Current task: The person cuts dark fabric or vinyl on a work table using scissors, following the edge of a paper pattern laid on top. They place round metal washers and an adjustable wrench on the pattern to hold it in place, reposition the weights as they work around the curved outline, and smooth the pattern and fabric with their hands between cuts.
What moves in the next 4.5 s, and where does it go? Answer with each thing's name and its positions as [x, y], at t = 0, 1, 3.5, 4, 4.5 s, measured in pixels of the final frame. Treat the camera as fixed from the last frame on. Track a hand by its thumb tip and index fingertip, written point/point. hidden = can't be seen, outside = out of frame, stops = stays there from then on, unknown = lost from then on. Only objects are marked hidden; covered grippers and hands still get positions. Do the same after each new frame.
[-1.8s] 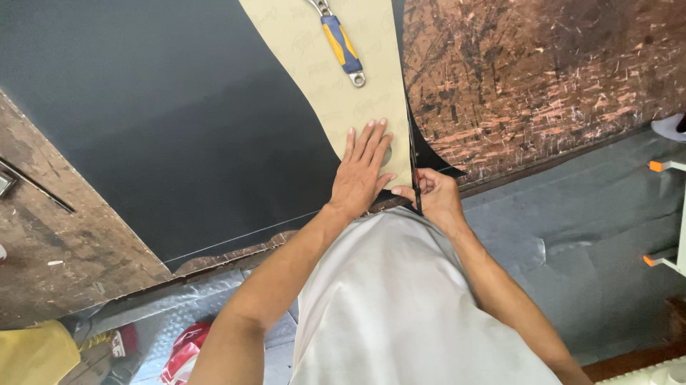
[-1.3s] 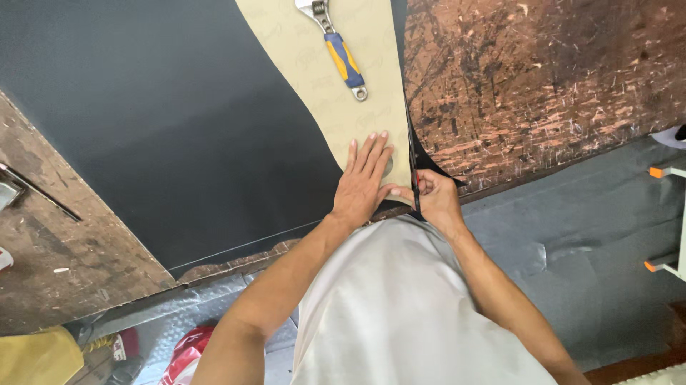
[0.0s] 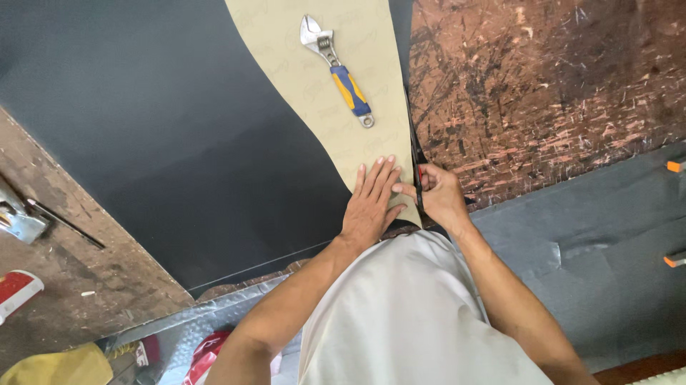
scissors with red and black handles: [416, 166] [411, 139] [407, 63] [402, 39] [399, 18]
right hand: [396, 188]/[405, 176] [392, 166]/[401, 157] [383, 97]/[395, 89] [379, 75]/[391, 70] [376, 57]/[388, 51]

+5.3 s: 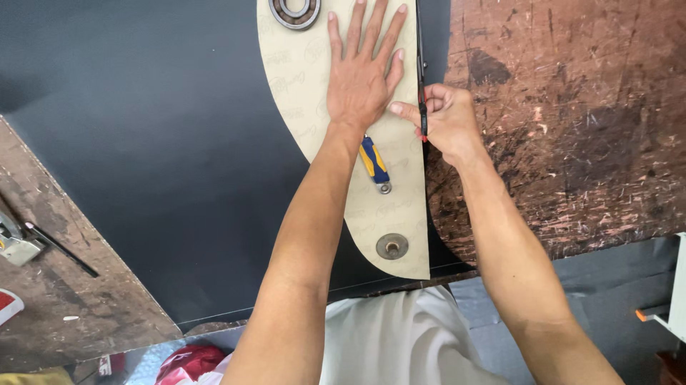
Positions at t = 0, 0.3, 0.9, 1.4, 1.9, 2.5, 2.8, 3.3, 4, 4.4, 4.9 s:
scissors with red and black handles: [421, 81] [423, 81] outside outside outside outside outside outside outside outside [540, 10]
left hand: [402, 45]/outside [399, 53]/[405, 3] [394, 61]/[392, 13] [397, 63]/[394, 15] [397, 63]/[393, 17] [395, 64]/[393, 16] [396, 65]/[393, 18] [394, 66]/[392, 20] [390, 68]/[390, 20] [388, 68]/[388, 22] [385, 70]/[384, 24]
right hand: [394, 108]/[408, 106] [405, 108]/[413, 111] [535, 93]/[505, 69] [505, 42]/[494, 32] [500, 80]/[489, 50] [512, 3]/outside outside outside [570, 40]/[559, 31] [545, 62]/[536, 52] [527, 81]/[524, 69]

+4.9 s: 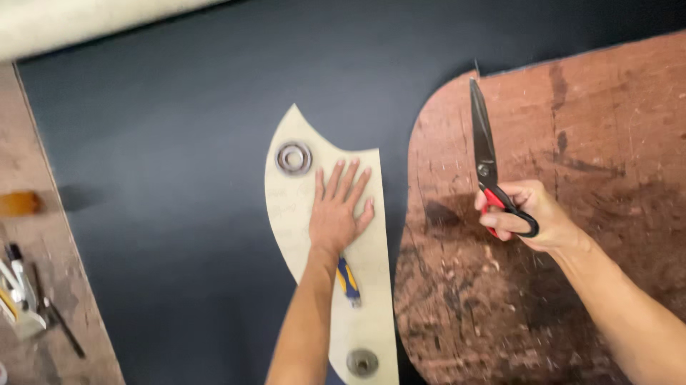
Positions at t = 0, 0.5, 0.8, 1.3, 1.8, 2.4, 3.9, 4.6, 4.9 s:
scissors with red and black handles: [486, 171] [450, 264] [476, 289] [439, 333] [408, 305] [406, 357] [467, 150] [465, 147] [457, 147]
left hand: [369, 199]/[368, 168] [443, 260]/[437, 220] [433, 286]/[427, 248] [408, 278]/[397, 254] [382, 288]/[377, 264] [375, 282]/[385, 269] [326, 150]/[301, 130] [328, 148]/[302, 126] [328, 147]/[307, 126]
right hand: [481, 222]/[479, 211] [441, 293]/[456, 274] [470, 291]/[488, 272] outside/[440, 362] [406, 332]/[422, 305] outside [504, 180]/[498, 161] [498, 179]/[491, 161] [496, 178]/[490, 158]

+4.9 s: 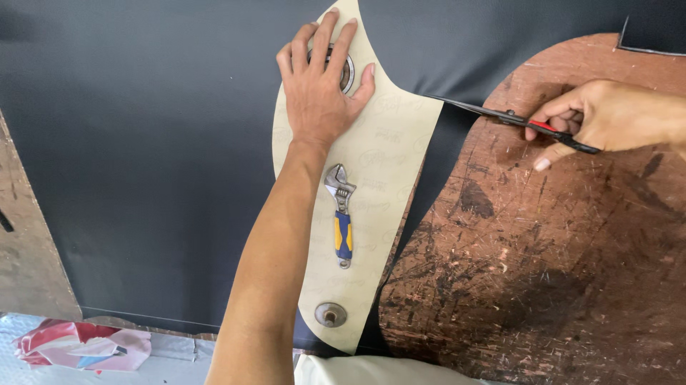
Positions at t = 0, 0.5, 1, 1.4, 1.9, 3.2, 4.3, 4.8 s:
scissors with red and black handles: [511, 119] [499, 118] [486, 125] [472, 129] [453, 137] [405, 106] [390, 86] [431, 215]
narrow dark vinyl offcut strip: hidden [413, 204] [413, 204] [413, 204] [413, 204] [413, 204] [413, 204] [412, 226]
left hand: [367, 66]/[352, 25] [370, 66]/[354, 24] [373, 63]/[355, 21] [378, 61]/[359, 21] [369, 56]/[361, 16] [371, 53]/[364, 9] [369, 49]/[363, 1] unknown
right hand: [539, 170]/[541, 144] [521, 168]/[526, 146] [497, 172]/[505, 154] [479, 177]/[487, 162] [451, 182]/[458, 170] [390, 150]/[398, 141] [369, 113]/[380, 112] [414, 233]/[431, 234]

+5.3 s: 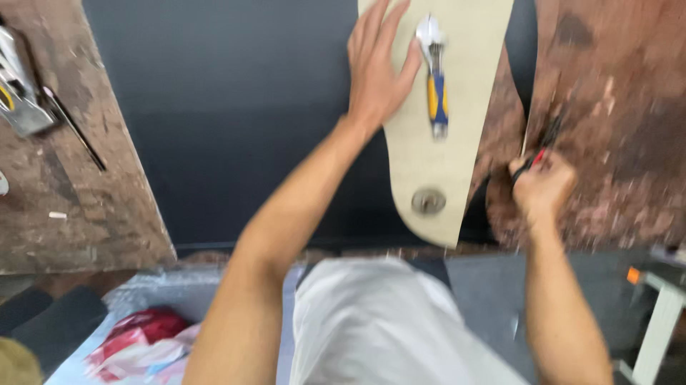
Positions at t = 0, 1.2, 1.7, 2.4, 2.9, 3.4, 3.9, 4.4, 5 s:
scissors with red and black handles: [548, 139] [513, 258] [515, 251] [512, 248] [512, 246] [511, 246] [510, 245] [510, 247] [504, 248]
left hand: [411, 70]/[402, 31] [427, 237]/[447, 227] [428, 234]/[448, 228] [426, 235]/[447, 228] [427, 234]/[448, 228] [425, 235]/[447, 228] [427, 235]/[448, 229] [426, 236]/[448, 229] [434, 228]/[448, 227]
right hand: [518, 158]/[529, 159] [528, 295]/[530, 278] [531, 286]/[531, 268] [529, 284]/[533, 265] [533, 285]/[533, 264] [531, 284]/[531, 261] [530, 283]/[531, 258] [529, 286]/[532, 264] [522, 289]/[524, 265]

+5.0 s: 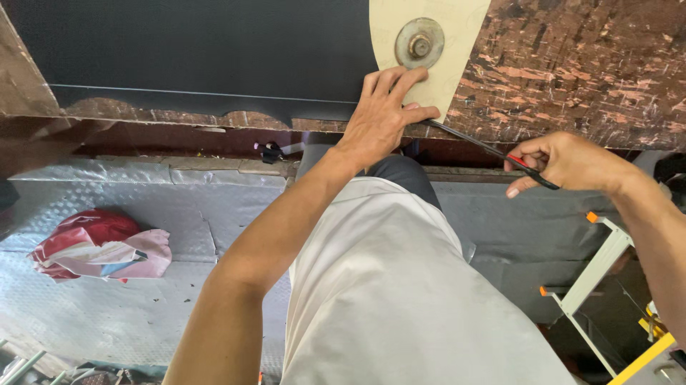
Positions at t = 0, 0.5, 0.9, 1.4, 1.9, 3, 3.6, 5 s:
scissors with red and black handles: [494, 152] [484, 153] [480, 155] [470, 154] [462, 152] [465, 187] [453, 191] [395, 129]
left hand: [418, 110]/[436, 111] [396, 116]/[433, 111] [390, 108]/[424, 96] [390, 108]/[424, 97] [393, 104]/[423, 93] [449, 131]/[438, 100] [450, 129]/[439, 101] [434, 136]/[435, 122]
right hand: [505, 197]/[512, 174] [494, 197]/[500, 178] [488, 199]/[492, 180] [478, 198]/[482, 180] [467, 197]/[475, 179] [446, 184]/[456, 180] [436, 183]/[441, 182] [378, 158]/[386, 144]

